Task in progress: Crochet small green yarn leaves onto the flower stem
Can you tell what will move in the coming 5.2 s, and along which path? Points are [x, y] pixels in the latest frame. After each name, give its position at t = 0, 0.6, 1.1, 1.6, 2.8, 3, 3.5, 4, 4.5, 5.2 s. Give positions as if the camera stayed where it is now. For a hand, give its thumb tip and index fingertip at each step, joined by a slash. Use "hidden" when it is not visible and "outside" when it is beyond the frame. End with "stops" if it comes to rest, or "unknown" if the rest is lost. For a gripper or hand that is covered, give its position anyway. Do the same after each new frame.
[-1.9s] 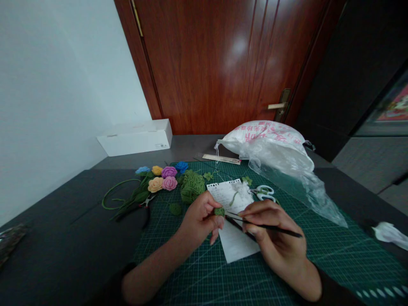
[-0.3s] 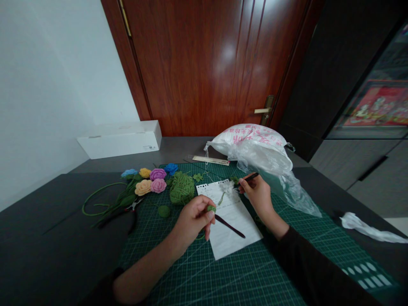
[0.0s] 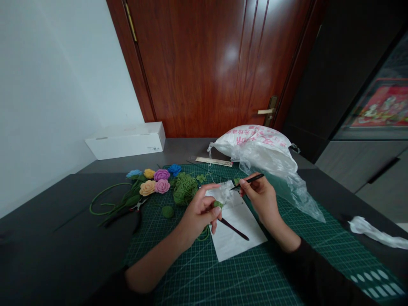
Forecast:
small green crochet piece: [217, 205] [216, 200] [206, 194] [216, 206] [213, 213] [212, 217] [211, 210] [214, 217] [210, 209] [214, 216]
black tweezers: [249, 181] [263, 174] [296, 169] [265, 183] [247, 222] [243, 229] [249, 214] [244, 220] [250, 206] [242, 220]
small tuft of white stuffing: hidden [238, 181] [258, 173] [237, 196] [216, 214] [216, 218] [214, 210] [219, 217] [215, 209] [219, 218]
wad of white fiber stuffing: [224, 192] [222, 196] [215, 196] stops
left hand: [224, 208]/[220, 189] [221, 199]/[221, 199] [213, 193]/[213, 190] [218, 209]/[217, 203] [221, 216]/[215, 215] [222, 219]/[214, 219] [219, 214]/[212, 211] [220, 222]/[214, 219] [215, 215]/[210, 210] [220, 222]/[214, 218]
right hand: [239, 179]/[245, 183] [259, 170]/[260, 177] [287, 165]/[291, 169] [261, 180]/[265, 187] [229, 222]/[230, 226] [226, 227]/[226, 232] [235, 215]/[236, 215] [229, 220]/[227, 224] [240, 208]/[241, 208] [230, 218]/[227, 225]

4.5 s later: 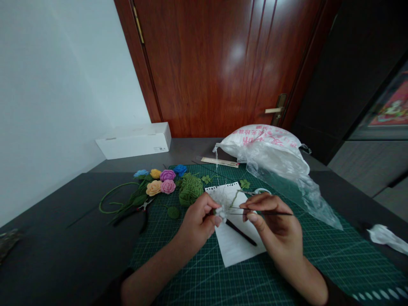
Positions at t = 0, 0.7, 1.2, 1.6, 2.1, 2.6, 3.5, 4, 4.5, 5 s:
small green crochet piece: [216, 212] [221, 220] [217, 213] [221, 217] [222, 223] [225, 219] [224, 222] [226, 232] [224, 220] [223, 219]
black tweezers: [259, 212] [251, 226] [262, 217] [256, 223] [253, 227] [256, 218] [251, 203] [243, 214] [257, 209] [257, 227]
small tuft of white stuffing: [222, 212] [227, 222] [223, 212] [225, 212] [226, 218] [229, 215] [228, 215] [229, 228] [226, 213] [225, 212]
left hand: [222, 219]/[216, 213] [227, 226]/[220, 221] [225, 220]/[216, 214] [227, 221]/[218, 215] [227, 228]/[217, 222] [234, 227]/[227, 219] [231, 225]/[224, 217] [232, 237]/[228, 232] [231, 223]/[221, 218] [229, 223]/[220, 216]
right hand: [249, 213]/[250, 213] [238, 223]/[235, 231] [248, 217]/[249, 217] [241, 220]/[241, 223] [239, 224]/[238, 232] [240, 218]/[242, 223] [244, 202]/[247, 208] [232, 219]/[235, 224] [246, 212]/[248, 208] [241, 225]/[242, 231]

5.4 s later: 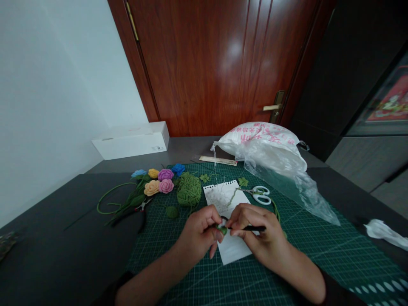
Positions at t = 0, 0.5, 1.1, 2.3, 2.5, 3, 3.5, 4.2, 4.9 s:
small green crochet piece: [222, 229] [220, 222] [219, 222] [220, 219] [221, 220] [220, 223] [223, 224] [219, 218] [218, 220]
black tweezers: [245, 228] [252, 221] [254, 217] [256, 213] [254, 216] [248, 206] [246, 203] [251, 215] [250, 231]
small tuft of white stuffing: [222, 224] [221, 215] [220, 218] [220, 212] [221, 214] [223, 219] [225, 221] hidden hidden
left hand: [228, 234]/[217, 228] [220, 218]/[223, 219] [220, 217]/[224, 218] [224, 219]/[220, 220] [224, 221]/[221, 218] [226, 225]/[221, 220] [229, 227]/[222, 221] [225, 223]/[218, 215] [221, 219]/[223, 215]
right hand: [233, 229]/[233, 241] [236, 224]/[241, 227] [243, 218]/[247, 221] [245, 216]/[247, 214] [241, 217]/[244, 219] [240, 205]/[245, 210] [234, 211]/[239, 214] [239, 215]/[241, 219] [236, 228]/[236, 236]

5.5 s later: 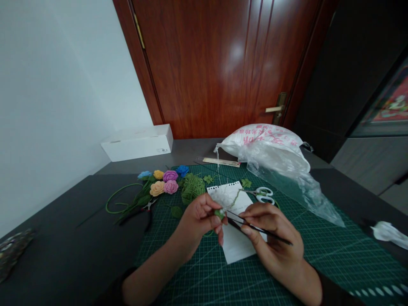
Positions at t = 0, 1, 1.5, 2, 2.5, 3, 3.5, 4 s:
small green crochet piece: [219, 214] [222, 219] [223, 222] [226, 223] [221, 217] [222, 218] [223, 219] [224, 224]
black tweezers: [258, 229] [253, 224] [249, 206] [248, 205] [259, 223] [260, 228] [259, 232] [253, 244]
left hand: [225, 220]/[218, 212] [225, 230]/[224, 218] [226, 229]/[225, 220] [232, 231]/[226, 221] [229, 224]/[219, 213] [231, 225]/[219, 215] [231, 227]/[220, 217] [218, 232]/[221, 230]
right hand: [245, 226]/[247, 229] [237, 222]/[239, 229] [242, 203]/[248, 210] [240, 211]/[241, 216] [245, 221]/[245, 224] [247, 225]/[247, 227] [245, 227]/[243, 232] [236, 234]/[235, 244]

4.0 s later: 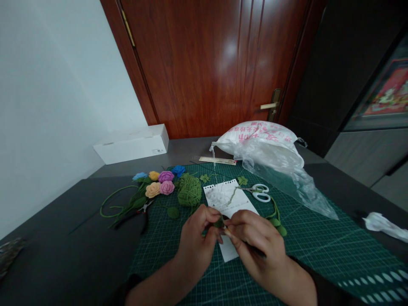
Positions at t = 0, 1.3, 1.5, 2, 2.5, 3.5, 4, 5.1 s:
small green crochet piece: [219, 224] [209, 207] [212, 211] [214, 210] [221, 217] [214, 214] stops
black tweezers: [247, 242] [260, 209] [238, 207] [232, 211] [241, 206] [248, 204] [246, 207] [236, 214]
left hand: [214, 231]/[216, 229] [214, 213]/[213, 204] [214, 220]/[217, 210] [216, 213]/[221, 208] [225, 218]/[223, 213] [217, 221]/[215, 211] [216, 224]/[216, 217] [212, 221]/[215, 213]
right hand: [230, 233]/[229, 243] [249, 208]/[251, 208] [238, 201]/[236, 207] [228, 206]/[230, 210] [232, 209]/[235, 212] [240, 203]/[244, 207] [234, 206]/[239, 211] [216, 222]/[224, 222]

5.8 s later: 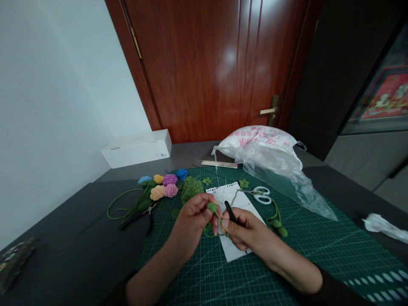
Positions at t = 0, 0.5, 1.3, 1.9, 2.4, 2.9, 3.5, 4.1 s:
small green crochet piece: [212, 207] [215, 211] [221, 217] [227, 220] [217, 211] [215, 212] [218, 231] [212, 221]
black tweezers: [231, 213] [247, 208] [251, 208] [246, 207] [247, 217] [238, 220] stops
dark-handled crochet hook: [239, 228] [239, 228] [239, 228] [239, 228] [239, 228] [229, 227] [246, 220] [241, 206]
left hand: [219, 211]/[216, 206] [222, 217]/[222, 210] [226, 216]/[226, 216] [232, 219]/[231, 220] [225, 218]/[223, 212] [218, 211]/[224, 206] [218, 233]/[217, 225] [221, 227]/[216, 217]
right hand: [222, 219]/[225, 231] [253, 189]/[242, 203] [241, 211]/[246, 213] [236, 208]/[240, 212] [247, 221]/[247, 225] [238, 231]/[237, 225] [246, 222]/[251, 228] [237, 212]/[249, 215]

